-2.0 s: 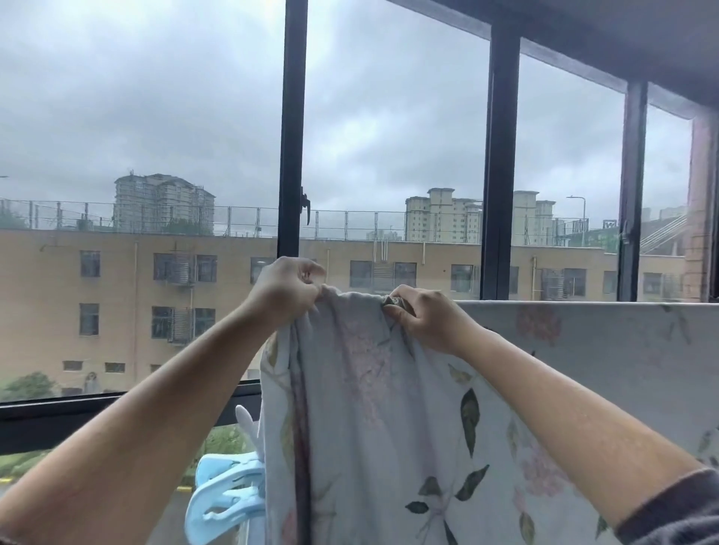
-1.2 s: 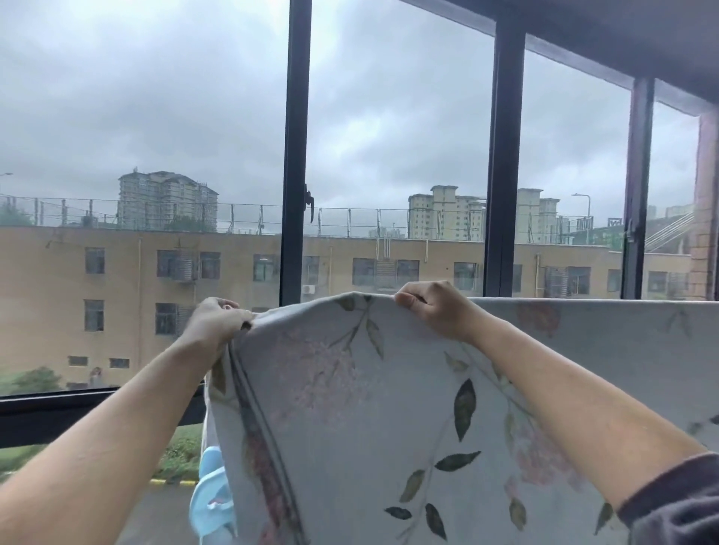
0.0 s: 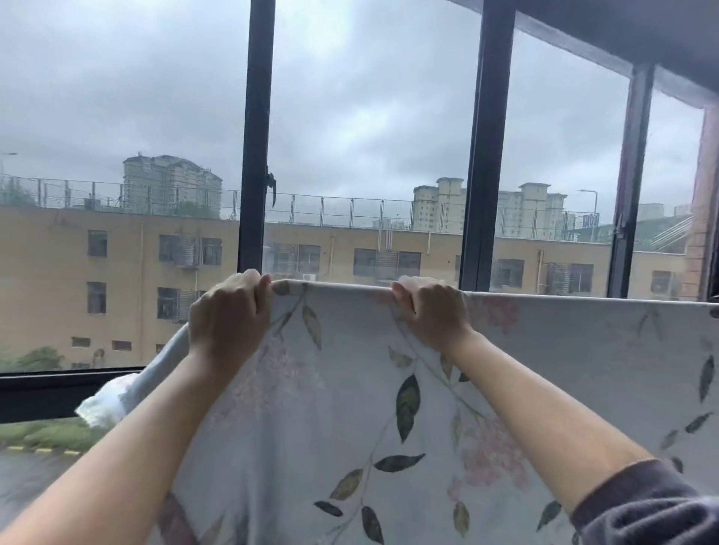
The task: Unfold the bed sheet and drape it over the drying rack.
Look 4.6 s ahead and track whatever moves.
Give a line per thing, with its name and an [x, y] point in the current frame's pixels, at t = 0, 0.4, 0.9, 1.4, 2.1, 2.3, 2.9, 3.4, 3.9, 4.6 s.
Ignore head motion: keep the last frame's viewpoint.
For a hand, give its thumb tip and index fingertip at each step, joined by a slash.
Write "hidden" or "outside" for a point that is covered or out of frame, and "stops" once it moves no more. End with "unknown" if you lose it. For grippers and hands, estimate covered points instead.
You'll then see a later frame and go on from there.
floral bed sheet: [438, 421] [414, 431] [435, 441] [449, 419] [381, 453] [336, 468] outside outside [125, 514] [126, 463]
left hand: [263, 274]/[252, 298] [287, 428]/[266, 378] [354, 369]/[352, 351] [371, 284]/[345, 303] [154, 402]/[163, 361] [72, 431]/[51, 445] outside outside outside outside
right hand: [396, 281]/[408, 306] [427, 405]/[412, 366] [442, 372]/[429, 349] [491, 300]/[504, 305] [242, 465]/[232, 424] outside/[129, 528] outside outside/[9, 505] [67, 332]/[88, 306] [125, 299]/[152, 314]

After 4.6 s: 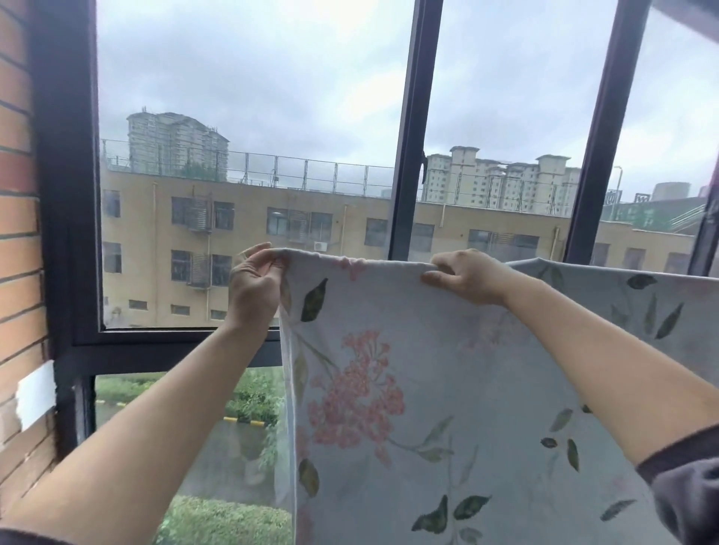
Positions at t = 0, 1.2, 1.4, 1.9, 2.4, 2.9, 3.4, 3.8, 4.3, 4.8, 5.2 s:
floral bed sheet: [489, 399] [492, 397] [492, 427] [564, 443] [559, 432] [593, 446] [602, 437] [581, 423] [538, 449] [490, 461] outside
left hand: [279, 258]/[289, 249] [277, 247]/[284, 257] [286, 284]/[294, 286] [362, 408]/[359, 393] [299, 328]/[303, 338] [385, 397]/[356, 379] [454, 466]/[440, 408] outside/[454, 522] outside outside outside
right hand: [423, 272]/[435, 285] [463, 265]/[457, 253] [430, 320]/[421, 285] [415, 411]/[403, 383] [446, 423]/[436, 389] [467, 432]/[456, 395] [546, 508]/[536, 472] outside outside outside outside

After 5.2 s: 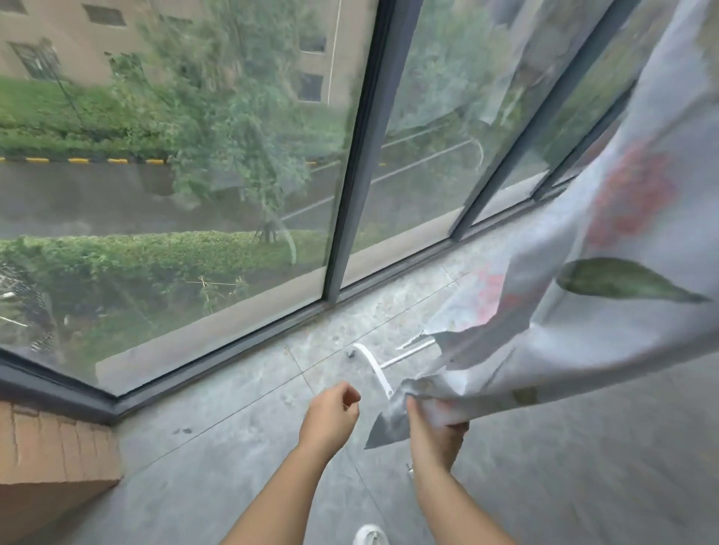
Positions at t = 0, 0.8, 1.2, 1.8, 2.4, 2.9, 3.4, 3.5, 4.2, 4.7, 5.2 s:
floral bed sheet: [612, 264] [561, 276] [557, 276] [532, 289] [526, 276] [619, 223] outside outside outside outside [521, 273]
left hand: [354, 401]/[360, 398] [381, 344]/[376, 334] [358, 377]/[358, 380] [338, 401]/[340, 408] [349, 409]/[348, 412] [372, 417]/[366, 384] [516, 490]/[504, 446] [577, 507]/[568, 462] outside [610, 326]/[606, 323] [461, 367]/[455, 364]
right hand: [404, 392]/[444, 407] [436, 437]/[470, 438] [431, 443]/[435, 433] [414, 441]/[408, 440] [402, 435]/[398, 440] [454, 455]/[465, 423] outside/[710, 470] outside outside [674, 318]/[660, 311] [517, 343]/[505, 336]

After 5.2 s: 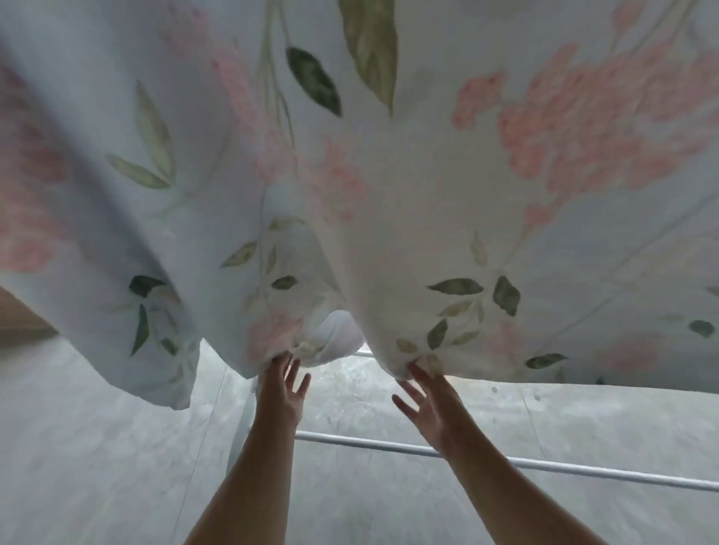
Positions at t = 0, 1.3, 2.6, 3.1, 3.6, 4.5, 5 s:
floral bed sheet: [359, 185] [546, 221] [630, 251] [699, 260] outside outside outside
left hand: [294, 353]/[290, 346] [428, 353]/[425, 349] [553, 381]/[554, 371] [608, 442]/[602, 440] [653, 392]/[642, 393] outside outside
right hand: [404, 368]/[407, 356] [611, 375]/[615, 370] [653, 420]/[663, 413] [709, 449]/[692, 436] outside outside outside

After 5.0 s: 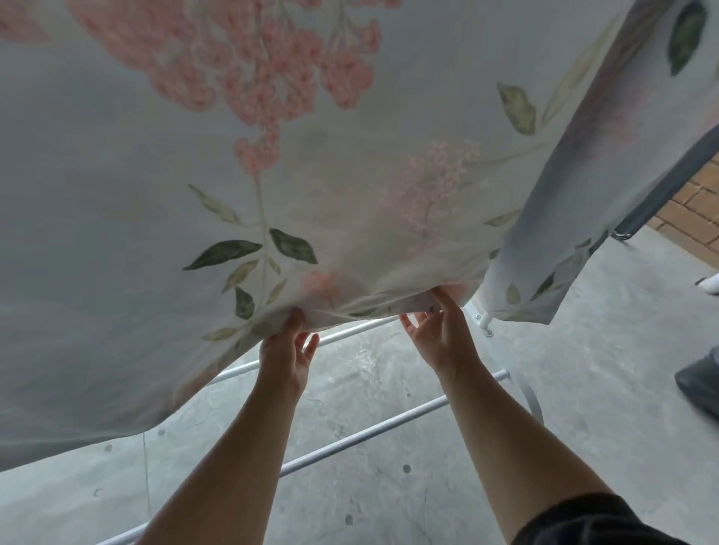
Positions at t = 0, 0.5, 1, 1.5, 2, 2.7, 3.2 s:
floral bed sheet: [292, 174] [268, 188] [277, 169] outside outside hidden hidden
left hand: [305, 311]/[294, 303] [305, 308]/[298, 289] [309, 302]/[310, 308] outside unknown
right hand: [422, 289]/[423, 274] [418, 267]/[410, 250] [425, 286]/[425, 276] outside unknown

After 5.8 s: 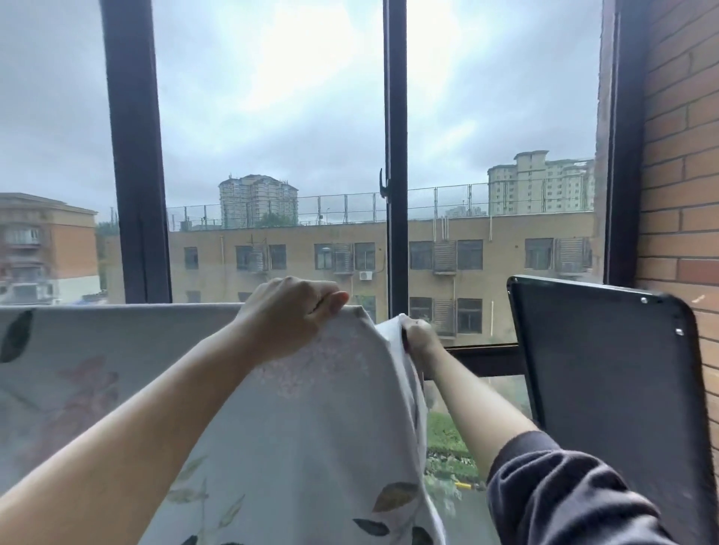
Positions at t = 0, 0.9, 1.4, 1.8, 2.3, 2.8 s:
floral bed sheet: [258, 438] [216, 439] [152, 440] [108, 440] [97, 430] [77, 430]
left hand: [344, 290]/[317, 317] [234, 288]/[210, 325] [79, 292]/[80, 324] [65, 295]/[68, 326] outside outside
right hand: [398, 321]/[395, 334] [286, 289]/[305, 315] [263, 276]/[287, 307] [177, 286]/[203, 322] [175, 286]/[195, 321] outside/[23, 321]

